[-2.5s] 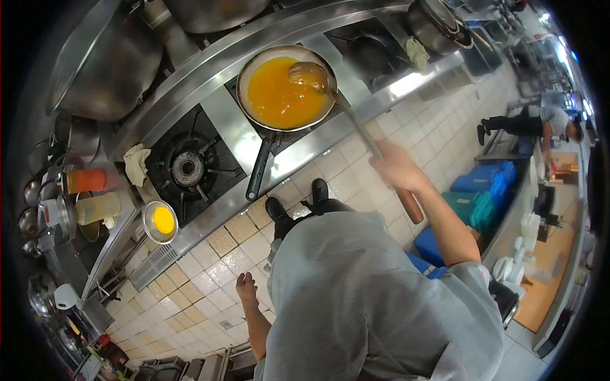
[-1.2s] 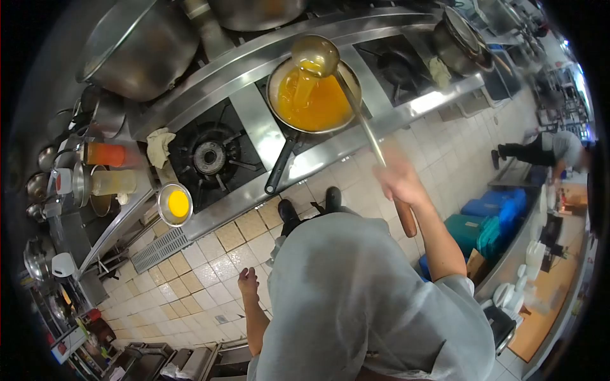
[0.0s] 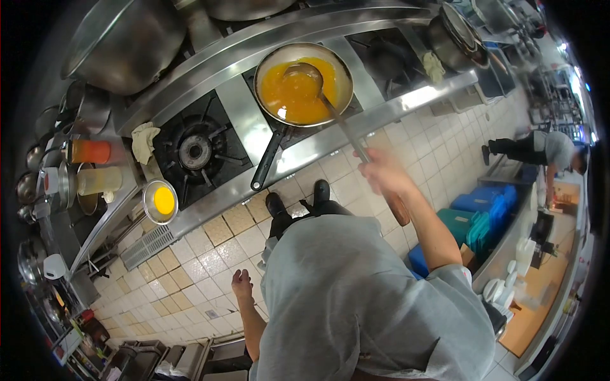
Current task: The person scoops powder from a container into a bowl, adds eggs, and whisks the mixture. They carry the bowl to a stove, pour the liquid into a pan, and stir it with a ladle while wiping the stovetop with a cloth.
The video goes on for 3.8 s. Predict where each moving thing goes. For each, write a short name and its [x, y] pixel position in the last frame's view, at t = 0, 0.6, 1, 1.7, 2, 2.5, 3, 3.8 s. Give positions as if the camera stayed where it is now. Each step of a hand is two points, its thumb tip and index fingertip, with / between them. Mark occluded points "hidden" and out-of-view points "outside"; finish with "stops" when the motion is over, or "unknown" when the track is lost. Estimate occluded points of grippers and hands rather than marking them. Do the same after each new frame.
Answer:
long steel ladle with wooden handle: [340, 122] [339, 128] [336, 138] [333, 126] [340, 111] [336, 123] [354, 146] [359, 131]
left hand: [245, 268]/[240, 268] [242, 264]/[237, 264] [242, 257]/[236, 257] [238, 259]/[233, 259] [243, 266]/[239, 266] [243, 259]/[239, 259] [239, 248]/[235, 247] [235, 254]/[230, 254]
right hand: [363, 165]/[357, 154] [360, 176]/[352, 160] [370, 190]/[367, 170] [360, 169]/[360, 148] [363, 151]/[364, 132] [365, 164]/[363, 141] [391, 194]/[389, 168] [388, 170]/[384, 144]

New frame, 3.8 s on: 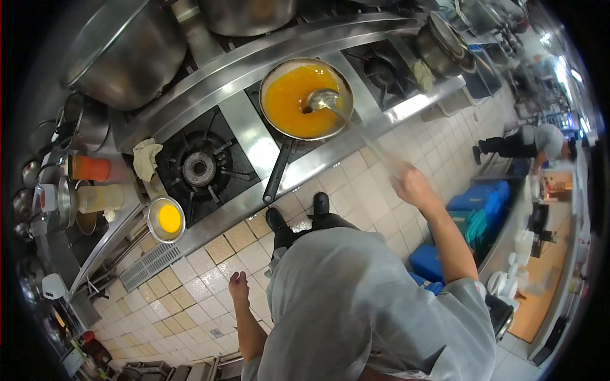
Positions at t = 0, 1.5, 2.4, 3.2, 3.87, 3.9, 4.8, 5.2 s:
long steel ladle with wooden handle: [365, 141] [334, 149] [354, 136] [363, 123] [339, 141] [339, 141] [374, 117] [372, 138]
left hand: [244, 269]/[238, 270] [256, 286]/[250, 288] [253, 284]/[247, 287] [255, 280]/[250, 282] [258, 281]/[253, 282] [257, 281]/[253, 282] [254, 276]/[249, 276] [257, 277]/[252, 277]
right hand: [394, 176]/[389, 152] [362, 182]/[353, 176] [375, 171]/[364, 160] [378, 157]/[376, 150] [364, 173]/[352, 166] [364, 173]/[352, 166] [388, 158]/[382, 146] [390, 173]/[384, 164]

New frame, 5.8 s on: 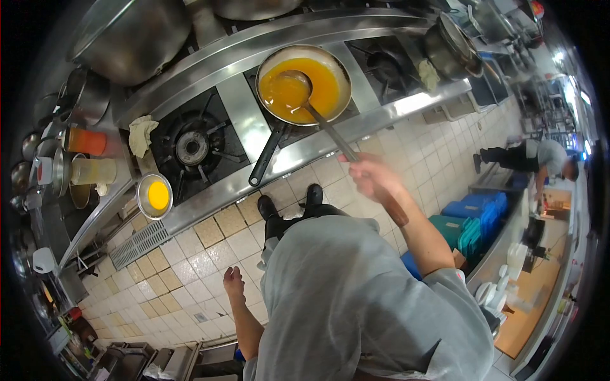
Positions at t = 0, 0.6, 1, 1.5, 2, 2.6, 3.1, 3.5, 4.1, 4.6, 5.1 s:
long steel ladle with wooden handle: [331, 131] [365, 101] [373, 102] [373, 104] [372, 105] [370, 105] [368, 110] [358, 115] [347, 119] [345, 124] [337, 129]
left hand: [236, 265]/[232, 265] [237, 262]/[232, 262] [237, 258]/[232, 258] [238, 258]/[232, 258] [239, 258]/[233, 258] [240, 257]/[234, 258] [238, 258]/[233, 258] [231, 260]/[226, 256] [208, 251]/[210, 253] [205, 248]/[207, 250] [203, 247]/[205, 249]
right hand: [354, 164]/[343, 158] [376, 156]/[369, 139] [384, 160]/[377, 139] [384, 162]/[379, 141] unknown

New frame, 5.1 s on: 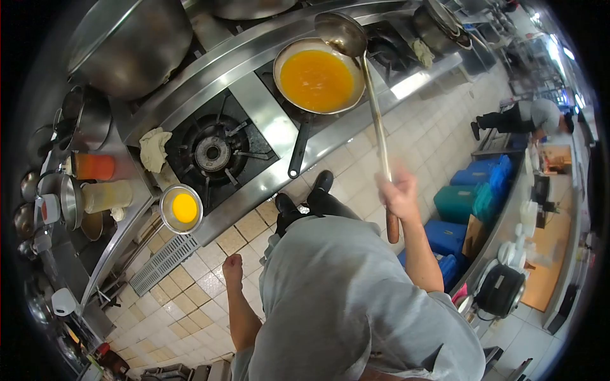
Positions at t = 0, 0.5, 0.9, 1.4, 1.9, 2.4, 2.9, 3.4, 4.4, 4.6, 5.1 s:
long steel ladle with wooden handle: [375, 110] [378, 112] [382, 114] [387, 116] [386, 119] [384, 119] [382, 113] [376, 106] [379, 114] stops

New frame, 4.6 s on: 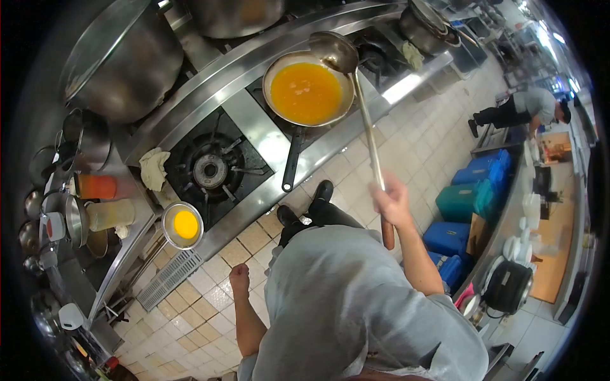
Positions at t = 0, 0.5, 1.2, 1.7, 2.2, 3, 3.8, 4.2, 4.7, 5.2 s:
long steel ladle with wooden handle: [367, 124] [366, 126] [364, 127] [357, 120] [353, 110] [358, 105] [367, 69] [357, 49] [375, 63] [397, 99]
crumpled pale yellow cloth: [153, 168] [153, 168] [153, 168] [153, 168] [167, 139] [313, 147] [381, 101] [392, 83] [390, 90] [390, 90]
left hand: [246, 264]/[246, 263] [245, 263]/[246, 263] [246, 264]/[248, 263] [173, 182]/[162, 178] [170, 139]/[165, 130] [329, 162]/[331, 145] [392, 107]/[397, 98] [401, 89]/[401, 81] [379, 130]/[379, 121] [331, 221]/[328, 221]
right hand: [371, 184]/[373, 164] [371, 186]/[373, 166] [369, 186]/[369, 168] [364, 179]/[365, 159] [364, 165]/[359, 150] [379, 141]/[367, 133] [394, 96]/[379, 90] [391, 72]/[375, 67] [413, 95]/[400, 88] [424, 139]/[414, 130]

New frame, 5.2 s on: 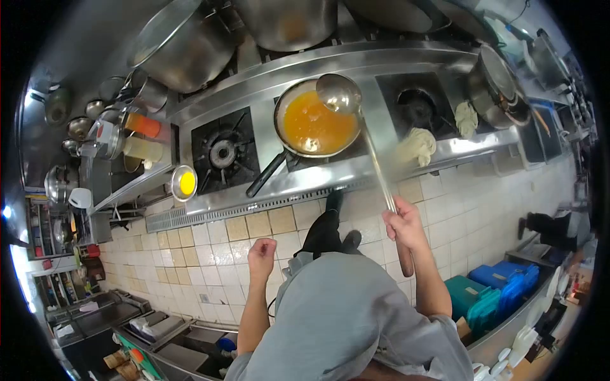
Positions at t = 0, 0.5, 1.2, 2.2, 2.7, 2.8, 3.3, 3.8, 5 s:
long steel ladle with wooden handle: [374, 158] [358, 168] [329, 154] [350, 167] [344, 169] [343, 170] [346, 159] [335, 151] [344, 154]
left hand: [274, 240]/[273, 239] [241, 190]/[251, 189] [258, 174]/[255, 183] [244, 219]/[246, 227] [242, 223]/[238, 227] [239, 224]/[234, 227] [232, 236]/[231, 233] [235, 240]/[233, 237] [236, 236]/[234, 232]
right hand: [384, 213]/[380, 199] [358, 224]/[357, 208] [315, 204]/[323, 189] [341, 207]/[350, 186] [332, 215]/[341, 194] [332, 215]/[342, 194] [333, 203]/[343, 189] [325, 200]/[332, 188] [329, 203]/[339, 189]

